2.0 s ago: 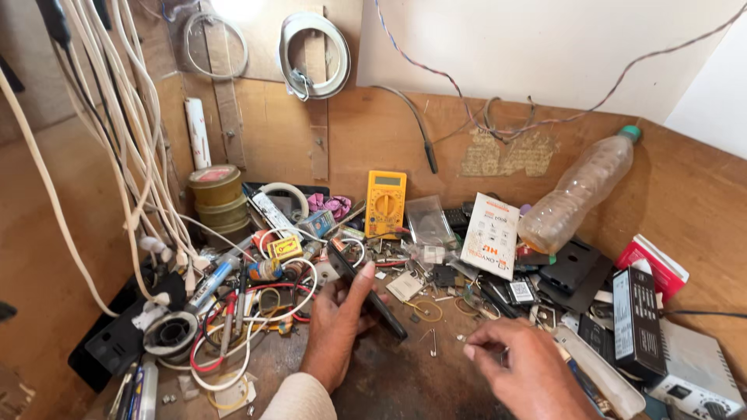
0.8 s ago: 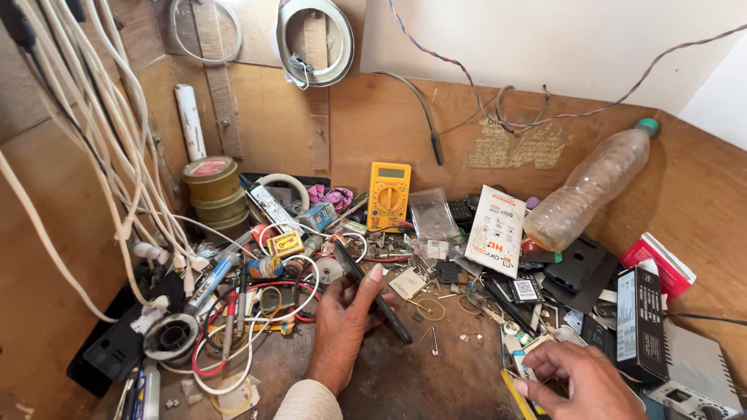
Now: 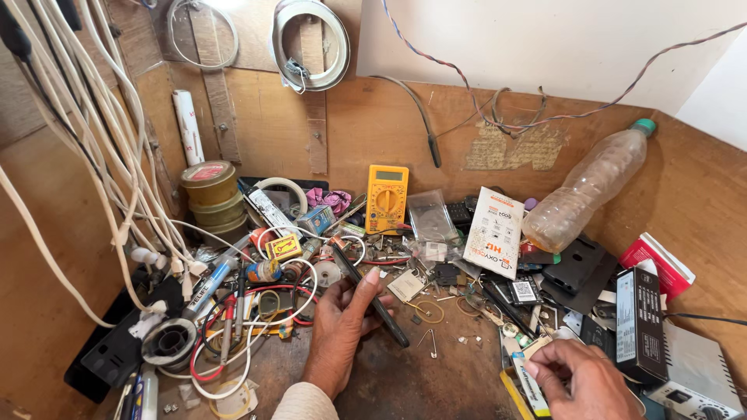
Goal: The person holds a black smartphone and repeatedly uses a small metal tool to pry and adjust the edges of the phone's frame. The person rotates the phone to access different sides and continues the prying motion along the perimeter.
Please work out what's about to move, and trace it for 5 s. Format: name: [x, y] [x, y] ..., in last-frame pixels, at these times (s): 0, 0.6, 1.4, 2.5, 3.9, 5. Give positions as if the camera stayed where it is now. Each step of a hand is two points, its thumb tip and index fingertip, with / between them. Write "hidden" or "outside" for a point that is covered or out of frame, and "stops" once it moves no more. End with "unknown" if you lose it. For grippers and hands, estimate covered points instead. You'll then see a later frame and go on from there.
black smartphone: [370, 295] [369, 294] [371, 294] [380, 295] [384, 297] [389, 295]
small metal safety pin: [432, 344] [432, 344] [435, 345] [437, 312] [423, 324] [437, 331]
left hand: [369, 274]/[372, 278] [369, 275]/[373, 277] [370, 275]/[373, 274] [373, 278]/[374, 270] [381, 279]/[386, 266] [389, 277]/[388, 272]
right hand: [525, 369]/[535, 365] [486, 344]/[493, 338] [430, 326]/[448, 332] [444, 306]/[437, 303] [431, 314]/[430, 310] [441, 320]/[442, 311]

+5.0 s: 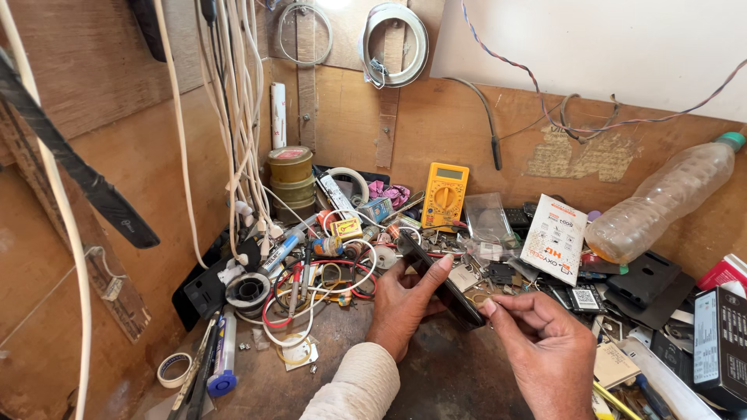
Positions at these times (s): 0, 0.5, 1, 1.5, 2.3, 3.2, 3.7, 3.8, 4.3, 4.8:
small metal safety pin: [488, 317] [485, 312] hidden hidden hidden [500, 323] [481, 333] [479, 334] hidden hidden
left hand: [444, 261]/[441, 261] [445, 262]/[442, 261] [447, 264]/[443, 260] [444, 265]/[440, 261] [435, 271]/[435, 259] [459, 259]/[437, 273] [437, 271]/[438, 263] stops
right hand: [491, 311]/[492, 303] [491, 311]/[492, 305] [488, 318]/[491, 310] [488, 316]/[490, 310] [475, 331]/[477, 323] [506, 312]/[507, 305] [491, 321]/[490, 316] [484, 324]/[485, 318] [477, 329]/[478, 319] [477, 326]/[481, 317]

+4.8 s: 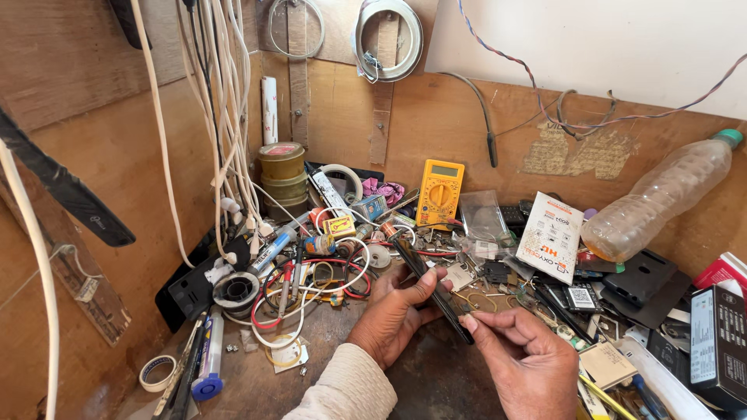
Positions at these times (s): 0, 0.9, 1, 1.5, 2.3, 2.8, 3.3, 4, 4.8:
right hand: [472, 325]/[476, 317] [475, 335]/[477, 327] [475, 336]/[476, 326] [473, 334]/[475, 323] [480, 327]/[483, 318] [481, 330]/[483, 316] [488, 317]/[487, 313] [494, 307]/[490, 308] [483, 319]/[485, 313]

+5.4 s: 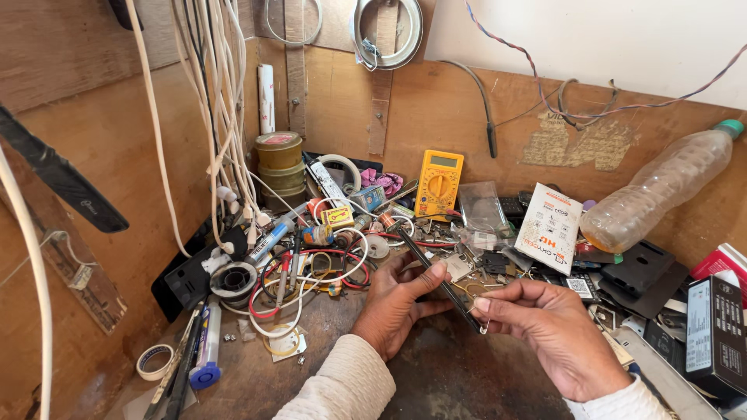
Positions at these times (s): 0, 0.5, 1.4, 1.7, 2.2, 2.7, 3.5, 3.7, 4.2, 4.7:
left hand: [438, 265]/[433, 253] [434, 264]/[434, 252] [432, 268]/[431, 255] [434, 266]/[434, 256] [436, 262]/[435, 253] [447, 252]/[402, 254] [465, 244]/[405, 247] [472, 253]/[408, 237] [484, 271]/[423, 240] [486, 271]/[427, 239]
right hand: [490, 305]/[487, 301] [488, 305]/[484, 302] [469, 318]/[474, 313] [472, 312]/[472, 309] [486, 299]/[480, 297] [492, 306]/[495, 309] [491, 297]/[491, 292] [486, 309]/[488, 306] [478, 324]/[489, 329] [479, 327]/[491, 331]

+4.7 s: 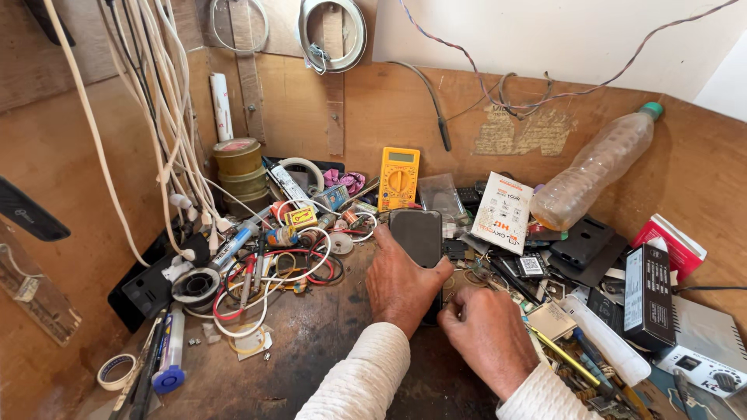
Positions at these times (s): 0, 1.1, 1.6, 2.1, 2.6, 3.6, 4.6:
black smartphone: [417, 266] [418, 270] [417, 271] [395, 262] [388, 260] [401, 267] [400, 263]
left hand: [447, 259]/[391, 233] [446, 262]/[395, 238] [445, 265]/[393, 236] [422, 246]/[371, 230] [394, 236]/[384, 218] [395, 245]/[400, 238] [398, 247]/[401, 236]
right hand: [446, 312]/[458, 315] [451, 305]/[449, 321] [460, 305]/[455, 319] [482, 295]/[481, 313] [471, 297]/[476, 306] [425, 310]/[435, 294] [437, 316]/[440, 288]

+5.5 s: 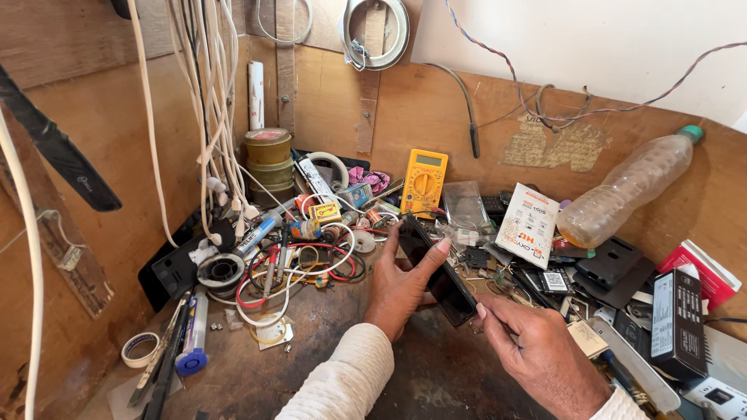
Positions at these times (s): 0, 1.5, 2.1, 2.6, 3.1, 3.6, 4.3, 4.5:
black smartphone: [438, 271] [436, 273] [434, 275] [437, 278] [444, 280] [449, 284] stops
thin metal prying blade: [477, 321] [465, 291] [454, 274] [450, 272] [444, 256] [438, 249] [451, 260] [448, 259]
left hand: [446, 247]/[405, 220] [445, 252]/[403, 221] [444, 254]/[406, 224] [423, 242]/[400, 229] [429, 246]/[407, 230] [431, 249]/[410, 236] stops
right hand: [483, 317]/[477, 299] [464, 299]/[467, 292] [451, 286]/[460, 287] [450, 289]/[457, 283] [446, 272]/[454, 270] [443, 261]/[443, 257] [458, 269]/[453, 261] [457, 270]/[450, 262]

